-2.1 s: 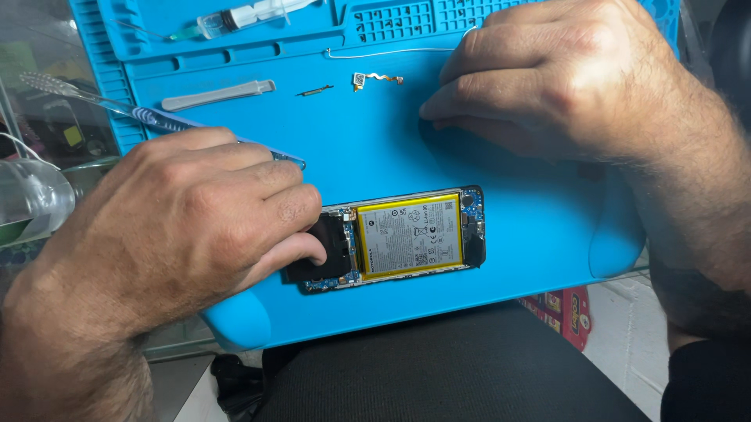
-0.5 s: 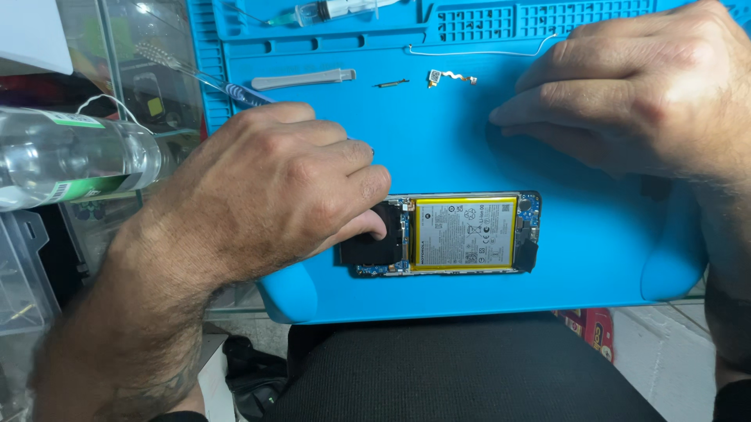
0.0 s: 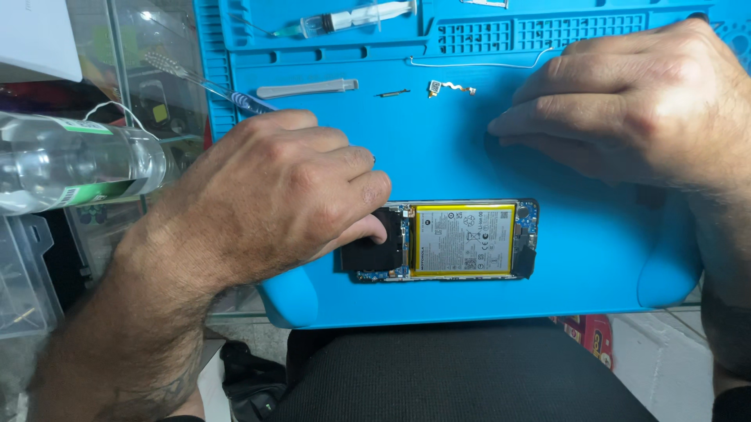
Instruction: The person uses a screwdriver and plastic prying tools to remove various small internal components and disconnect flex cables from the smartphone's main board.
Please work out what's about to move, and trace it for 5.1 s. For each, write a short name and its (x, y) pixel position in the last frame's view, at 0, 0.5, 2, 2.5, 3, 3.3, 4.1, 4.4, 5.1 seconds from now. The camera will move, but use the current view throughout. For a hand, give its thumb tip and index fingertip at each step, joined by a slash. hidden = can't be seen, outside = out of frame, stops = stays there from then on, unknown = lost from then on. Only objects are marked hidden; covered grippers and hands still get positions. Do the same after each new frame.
white plastic pry tool: hidden hidden (565, 156) (469, 309) (423, 302) (417, 297) (419, 311) (419, 306) (408, 308)
left hand: (379, 238)/(337, 207) (383, 244)/(342, 209) (365, 228)/(366, 204) (378, 232)/(362, 201) (377, 200)/(346, 219) (394, 203)/(352, 217) (377, 173)/(346, 219) stops
right hand: (509, 140)/(502, 129) (506, 144)/(499, 128) (611, 161)/(592, 170) (457, 313)/(477, 309) (402, 303)/(424, 289) (397, 300)/(421, 282) (399, 290)/(409, 297) (396, 289)/(410, 290) (389, 284)/(398, 293)

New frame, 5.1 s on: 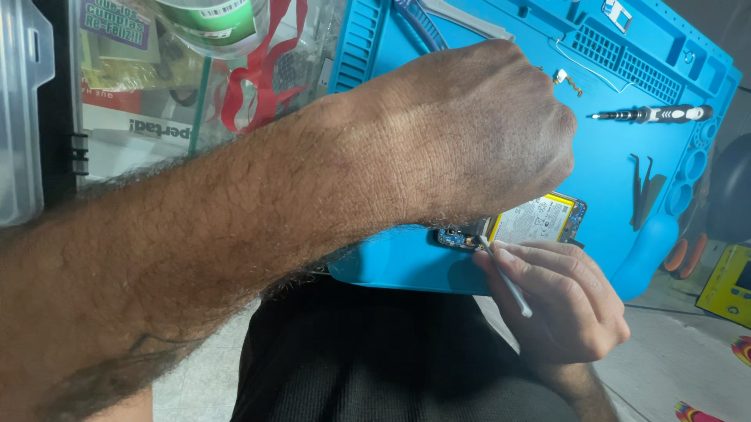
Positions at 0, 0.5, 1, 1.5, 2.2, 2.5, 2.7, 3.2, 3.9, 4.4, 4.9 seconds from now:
white plastic pry tool: (507, 278) (507, 280) (506, 284) (508, 300) (613, 148) (597, 148) (611, 142) (605, 139) (603, 143) stops
left hand: (500, 137)/(470, 179) (499, 154)/(464, 195) (482, 215)/(478, 221) (484, 214)/(497, 228) (476, 205)/(515, 230) (482, 198)/(512, 224) (486, 190)/(497, 211) (568, 163)/(545, 178) (573, 170)/(552, 182) (552, 200)/(536, 183) (542, 199)/(530, 170)
right hand: (478, 253)/(503, 261) (481, 254)/(506, 268) (483, 256)/(514, 267) (494, 282)/(518, 281) (653, 150)/(645, 146) (632, 140)/(643, 123) (645, 144)/(652, 138) (656, 147)/(666, 126) (655, 150)/(665, 139) stops

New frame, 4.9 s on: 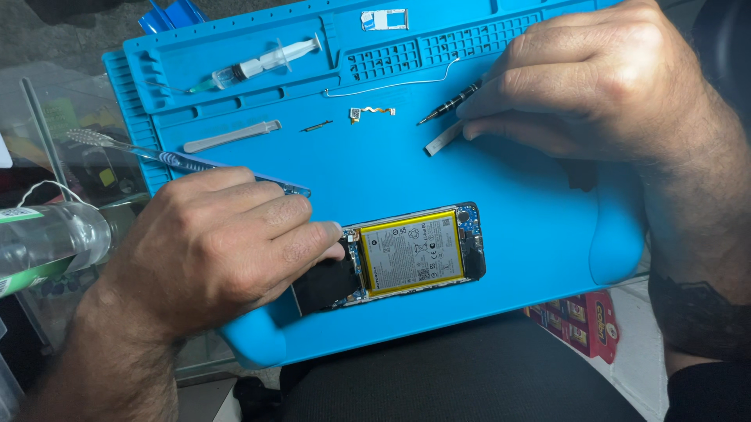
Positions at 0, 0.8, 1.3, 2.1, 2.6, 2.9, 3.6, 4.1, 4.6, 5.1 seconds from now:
white plastic pry tool: (448, 137) (459, 123) stops
thin dark metal pry blade: (582, 175) (582, 175) (582, 175) (582, 175) (576, 143) (581, 148) (412, 225) (406, 218) (402, 218) (396, 220)
left hand: (349, 250)/(308, 239) (346, 236)/(308, 231) (347, 251)/(297, 243) (343, 250)/(314, 230) (340, 254)/(310, 236) (338, 253)/(303, 244) (363, 310)/(327, 233) (360, 321)/(331, 228) (356, 307)/(330, 228) (350, 303)/(322, 241)
right hand: (462, 135)/(473, 116) (573, 73)/(555, 106) (600, 22)/(555, 54) (596, 164)/(601, 119) (586, 173)/(596, 117) (586, 166)/(593, 133) (423, 209)/(423, 216) (419, 200)/(420, 213) (426, 203)/(415, 215) (411, 214)/(407, 215)

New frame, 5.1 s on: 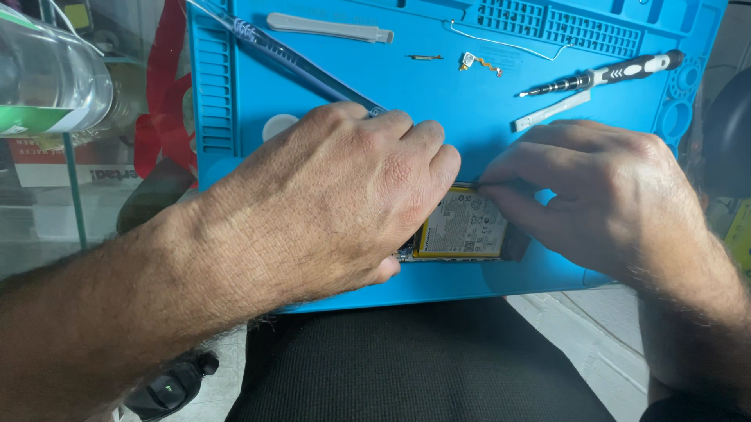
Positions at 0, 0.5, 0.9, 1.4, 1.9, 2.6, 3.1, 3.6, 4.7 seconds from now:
thin dark metal pry blade: (471, 185) (469, 184) (464, 185) hidden hidden hidden hidden (467, 183) (494, 184)
left hand: (398, 260)/(401, 186) (402, 252)/(398, 192) (392, 242)/(399, 196) (395, 248)/(400, 194) (396, 246)/(398, 192) (395, 242)/(405, 187) (391, 200)/(397, 198) (395, 233)/(398, 194) (398, 252)/(391, 195)
right hand: (494, 184)/(492, 184) (486, 178)/(492, 182) (480, 178)/(488, 179) (473, 175)/(483, 180) (478, 170)/(517, 188) (487, 169)/(518, 188) (467, 186)/(497, 194) (493, 171)/(520, 188) (514, 175)/(514, 184)

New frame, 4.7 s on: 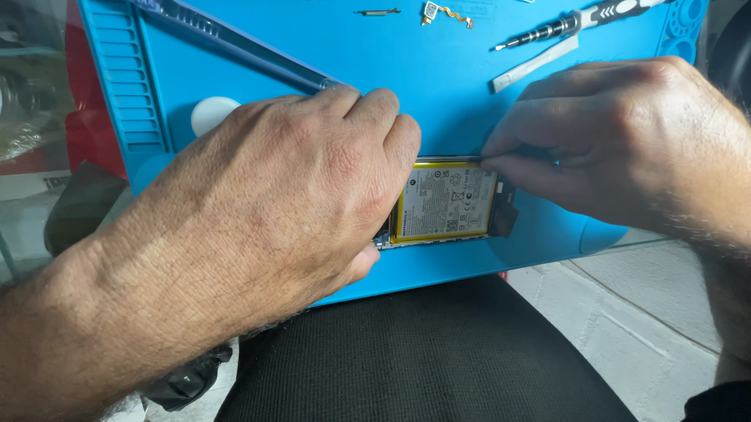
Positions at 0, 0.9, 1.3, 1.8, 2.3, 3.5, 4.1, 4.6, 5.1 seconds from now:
thin dark metal pry blade: (475, 159) (441, 162) (434, 162) hidden hidden (442, 161) (473, 163) (458, 164) (446, 164)
left hand: (375, 244)/(358, 184) (353, 218)/(365, 186) (357, 224)/(363, 188) (346, 209)/(363, 191) (353, 219)/(365, 189) (365, 229)/(357, 188) (371, 246)/(359, 185) (366, 211)/(361, 190) (355, 188)/(360, 195)
right hand: (496, 148)/(497, 158) (461, 151)/(471, 160) (457, 148)/(464, 159) (446, 150)/(471, 155) (440, 146)/(468, 153) (458, 157)/(464, 162) (491, 153)/(494, 162) (475, 155)/(479, 161) (460, 163)/(470, 164)

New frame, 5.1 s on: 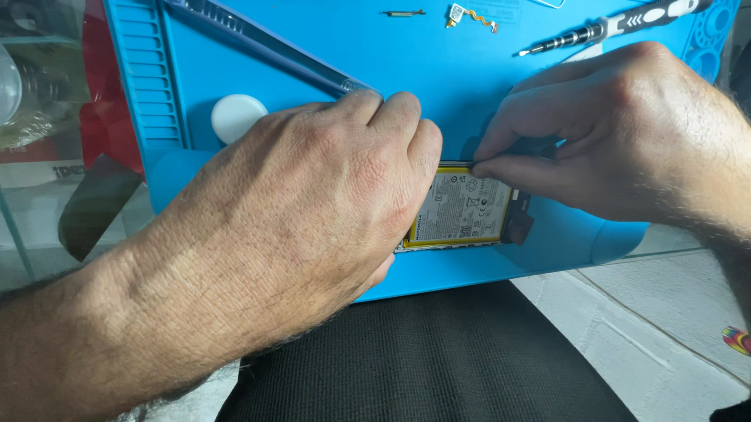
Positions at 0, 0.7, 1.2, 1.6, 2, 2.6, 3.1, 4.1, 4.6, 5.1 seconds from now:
right hand: (483, 164)/(493, 165) (476, 157)/(481, 167) (467, 164)/(475, 168) (453, 172)/(466, 160) (443, 171)/(469, 159) (438, 165)/(467, 155) (434, 157)/(484, 159) (434, 152)/(472, 155) (438, 153)/(477, 159) (441, 158)/(470, 156)

